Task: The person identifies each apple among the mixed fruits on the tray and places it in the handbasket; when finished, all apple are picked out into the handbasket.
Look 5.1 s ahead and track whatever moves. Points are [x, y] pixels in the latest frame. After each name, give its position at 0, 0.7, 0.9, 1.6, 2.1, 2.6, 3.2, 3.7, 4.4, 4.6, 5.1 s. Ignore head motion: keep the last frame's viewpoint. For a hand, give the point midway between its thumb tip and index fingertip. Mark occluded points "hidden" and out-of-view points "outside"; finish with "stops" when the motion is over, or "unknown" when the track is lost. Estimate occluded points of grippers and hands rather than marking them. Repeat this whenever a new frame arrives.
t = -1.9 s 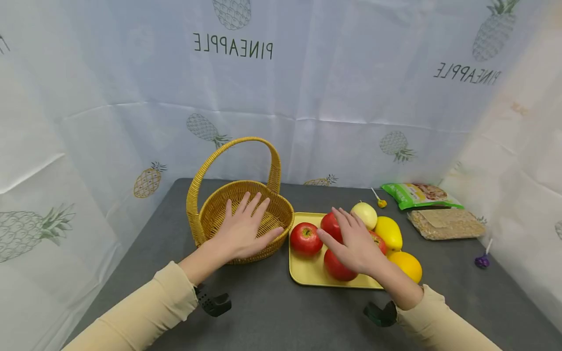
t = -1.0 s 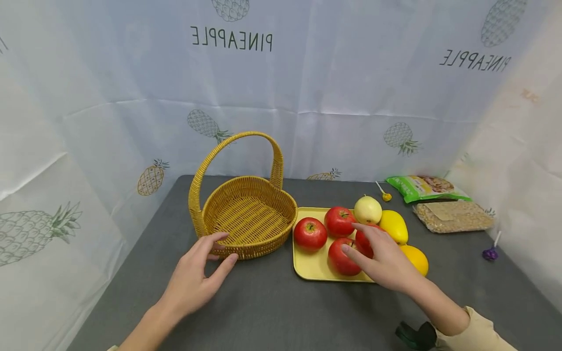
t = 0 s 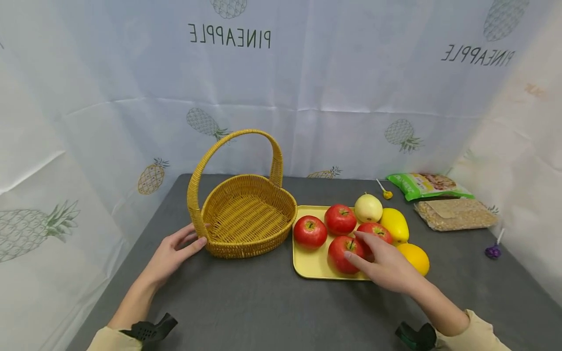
red apple: [345, 254] [345, 254] [345, 254] [333, 256] [329, 242] [310, 228] [299, 217] [289, 207] [277, 205] [274, 202] [273, 195]
right hand: [351, 245] [343, 244] [341, 245] [334, 254] [333, 238] [316, 224] [303, 213] [293, 202] [282, 197] [277, 197] [276, 189]

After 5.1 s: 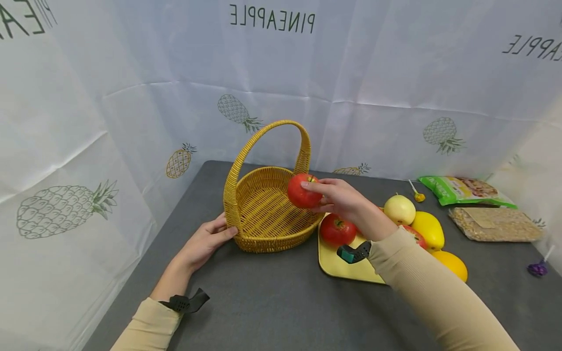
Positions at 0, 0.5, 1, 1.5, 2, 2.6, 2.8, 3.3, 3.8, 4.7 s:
red apple: [305, 191] [296, 190] [291, 188] [285, 188] [279, 191] [276, 193] stops
right hand: [308, 184] [297, 184] [293, 181] [285, 183] [279, 186] [277, 187] [276, 186] [277, 184] [279, 185] [291, 198]

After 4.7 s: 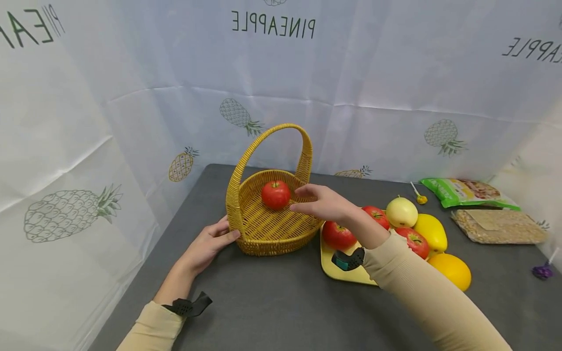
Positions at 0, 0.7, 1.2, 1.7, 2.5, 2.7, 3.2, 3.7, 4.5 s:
right hand: [292, 201] [317, 210] [337, 213] [351, 218] [350, 220] [350, 220] [347, 223] [342, 230] [346, 229]

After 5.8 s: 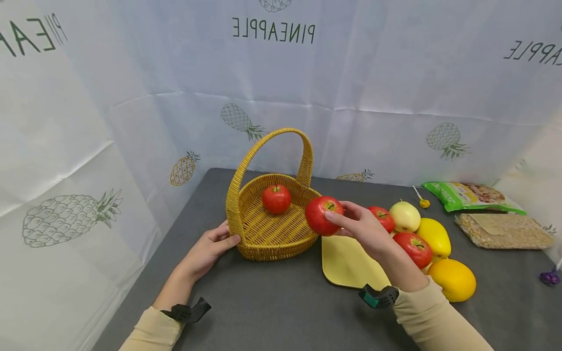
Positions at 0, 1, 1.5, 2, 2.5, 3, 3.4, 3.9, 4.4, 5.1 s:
red apple: [324, 215] [300, 209] [293, 212] [284, 212] [278, 211] [270, 209] [265, 207] [257, 218] stops
right hand: [329, 211] [304, 205] [296, 206] [287, 205] [279, 206] [270, 205] [268, 202] [256, 212] stops

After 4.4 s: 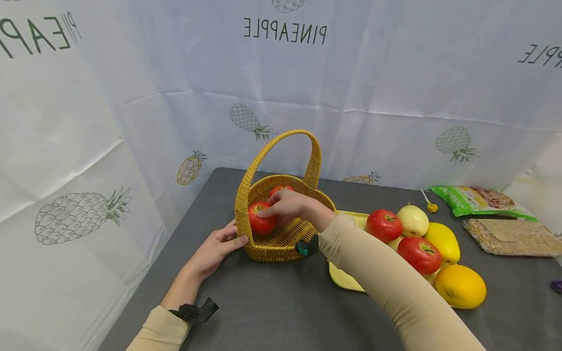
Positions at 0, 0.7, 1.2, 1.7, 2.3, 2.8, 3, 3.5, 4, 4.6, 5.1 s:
red apple: [420, 255] [420, 255] [420, 255] [420, 255] [420, 255] [420, 255] [420, 255] [420, 255] [420, 255] [408, 254] [381, 252]
right hand: [261, 211] [263, 210] [273, 211] [287, 215] [310, 232] [333, 237] [342, 236] [386, 224] [415, 230] [406, 240] [392, 244]

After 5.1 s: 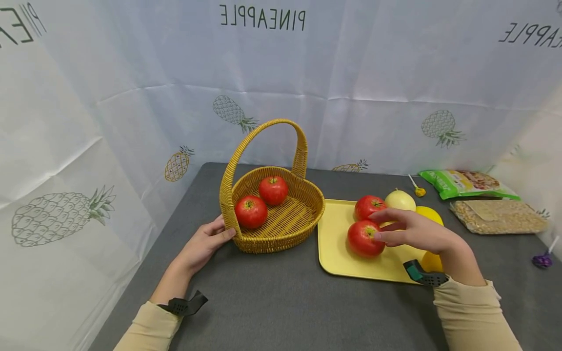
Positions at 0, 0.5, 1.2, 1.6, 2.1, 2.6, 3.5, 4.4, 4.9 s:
red apple: [366, 239] [358, 238] [354, 239] [350, 239] [345, 240] [342, 232] [325, 211] [302, 203] [292, 211]
right hand: [377, 230] [370, 231] [361, 234] [354, 235] [345, 237] [342, 228] [326, 205] [300, 200] [290, 207]

